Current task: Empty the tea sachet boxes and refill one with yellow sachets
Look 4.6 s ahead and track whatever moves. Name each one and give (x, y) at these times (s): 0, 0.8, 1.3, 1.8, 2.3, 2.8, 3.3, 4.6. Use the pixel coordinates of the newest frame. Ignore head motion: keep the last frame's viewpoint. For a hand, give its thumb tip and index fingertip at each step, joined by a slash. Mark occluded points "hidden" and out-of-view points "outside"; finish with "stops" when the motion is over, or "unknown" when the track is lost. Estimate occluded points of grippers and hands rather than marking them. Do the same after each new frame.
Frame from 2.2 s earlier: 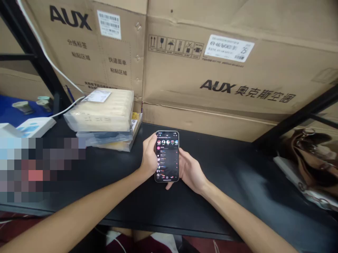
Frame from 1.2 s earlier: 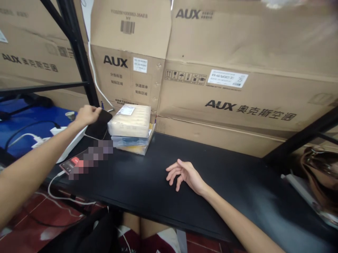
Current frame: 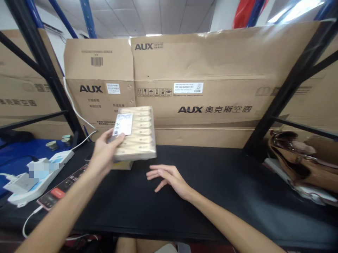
clear plastic box (beige tea): (134, 132) (167, 140) (166, 140) (184, 131) (192, 124) (201, 113) (199, 104) (168, 152)
bunch of beige tea sachets: (136, 134) (167, 140) (166, 140) (185, 131) (194, 135) (198, 136) (197, 136) (201, 136)
left hand: (126, 134)/(117, 127) (168, 152)/(165, 145) (166, 152)/(164, 146) (177, 130)/(176, 128) (187, 120)/(183, 117) (195, 110)/(189, 106) (195, 102)/(186, 99) (160, 155)/(160, 156)
right hand: (157, 169)/(149, 168) (183, 146)/(184, 145) (183, 148)/(185, 147) (192, 143)/(194, 146) (195, 143)/(194, 144) (191, 145)/(191, 145) (189, 146)/(190, 145) (205, 134)/(204, 142)

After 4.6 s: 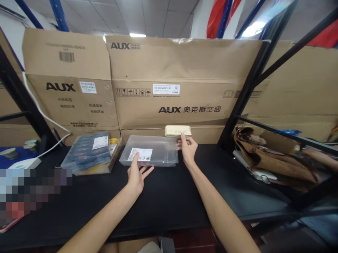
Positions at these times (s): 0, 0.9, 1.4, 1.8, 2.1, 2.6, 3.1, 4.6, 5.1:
clear plastic box (beige tea): (149, 151) (136, 155) (139, 151) stops
clear plastic box (blue tea): (88, 150) (88, 150) (88, 150) (88, 151) (87, 151) (125, 143) (141, 141) (142, 134) (172, 124)
bunch of beige tea sachets: (178, 134) (171, 153) (164, 153) stops
flat beige sachet: hidden (179, 152) (185, 160) (179, 166) (188, 169) stops
bunch of dark blue tea sachets: (88, 152) (88, 152) (88, 152) (88, 152) (87, 152) (123, 143) (141, 144) (141, 137) (172, 128)
left hand: (140, 154)/(141, 155) (127, 159)/(127, 161) (137, 163)/(136, 165) (99, 168)/(102, 148) (89, 164)/(94, 151) (133, 175)/(133, 158) (119, 144)/(121, 144) (121, 137)/(120, 133) (164, 111)/(160, 111)
right hand: (182, 132)/(182, 139) (181, 154)/(185, 159) (185, 164)/(187, 166) (179, 162)/(184, 169) (165, 167)/(172, 176) (135, 147)/(138, 144) (158, 137)/(157, 141) (160, 140)/(168, 141) (184, 139)/(187, 141)

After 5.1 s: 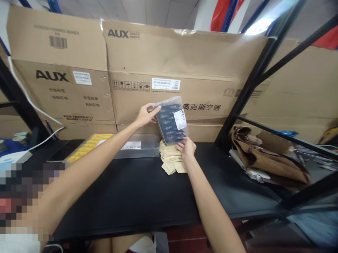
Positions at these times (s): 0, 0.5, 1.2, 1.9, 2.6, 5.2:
clear plastic box (blue tea): (171, 121) (173, 120) (175, 109) (172, 93) (138, 81) (140, 136)
clear plastic box (yellow tea): (89, 149) (89, 149) (89, 149) (89, 149) (89, 149) (90, 168)
bunch of dark blue tea sachets: (171, 124) (172, 128) (176, 142) (173, 147) (165, 139) (175, 150)
bunch of yellow tea sachets: (88, 149) (88, 149) (88, 149) (88, 149) (88, 149) (88, 169)
left hand: (163, 106)/(159, 106) (163, 96)/(160, 100) (169, 86)/(161, 85) (163, 73)/(155, 70) (113, 89)/(112, 90) (104, 185)/(104, 171)
right hand: (182, 136)/(185, 138) (185, 136)/(187, 140) (188, 149)/(188, 151) (193, 146)/(191, 146) (165, 146)/(162, 141) unknown

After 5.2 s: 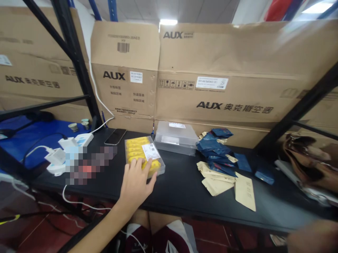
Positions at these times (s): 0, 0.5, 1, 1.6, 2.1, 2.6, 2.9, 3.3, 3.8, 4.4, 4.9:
clear plastic box (yellow tea): (144, 155) (157, 160) (149, 161) (156, 161) (160, 158) (161, 159) (193, 132) (232, 131) (235, 116) (210, 115) (194, 114)
bunch of yellow tea sachets: (142, 155) (152, 160) (146, 164) (155, 165) (159, 166) (158, 165) (186, 136) (221, 131) (232, 136) (236, 154) (236, 154)
left hand: (153, 171)/(151, 160) (161, 186)/(167, 173) (168, 182)/(163, 166) (141, 159)/(138, 152) (142, 167)/(134, 147) (141, 165)/(133, 145) (177, 137)/(167, 115) (224, 104)/(218, 103) (240, 83)/(216, 96) unknown

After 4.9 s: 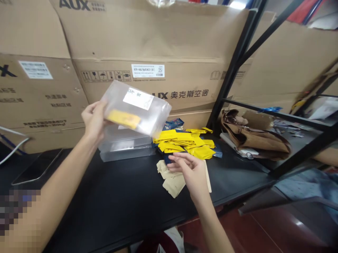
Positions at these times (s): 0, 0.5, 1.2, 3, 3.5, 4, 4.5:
clear plastic box (yellow tea): (136, 109) hidden hidden (110, 115) (122, 132) (65, 136) (65, 136)
bunch of yellow tea sachets: (185, 143) (185, 143) (185, 143) (187, 143) (190, 143) (192, 143) (194, 143)
right hand: (173, 155)/(173, 154) (163, 160)/(163, 160) (133, 168)/(135, 162) (204, 131)/(206, 129) (206, 134)/(210, 139) unknown

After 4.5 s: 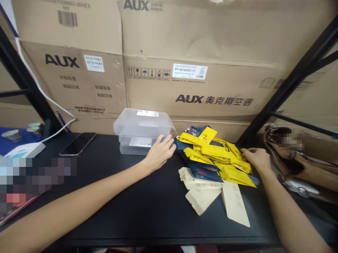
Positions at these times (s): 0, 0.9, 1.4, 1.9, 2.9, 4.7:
clear plastic box (yellow tea): (143, 124) (143, 124) (143, 124) (111, 122) (127, 165) (143, 191)
left hand: (165, 150)/(173, 146) (111, 191)/(118, 182) (101, 176)/(111, 171) (110, 139)/(117, 130) (79, 170)/(96, 165) (90, 182)/(102, 176)
right hand: (242, 149)/(243, 152) (154, 199)/(145, 183) (146, 198)/(143, 181) (149, 197)/(146, 181) (183, 138)/(181, 131) (111, 199)/(102, 189)

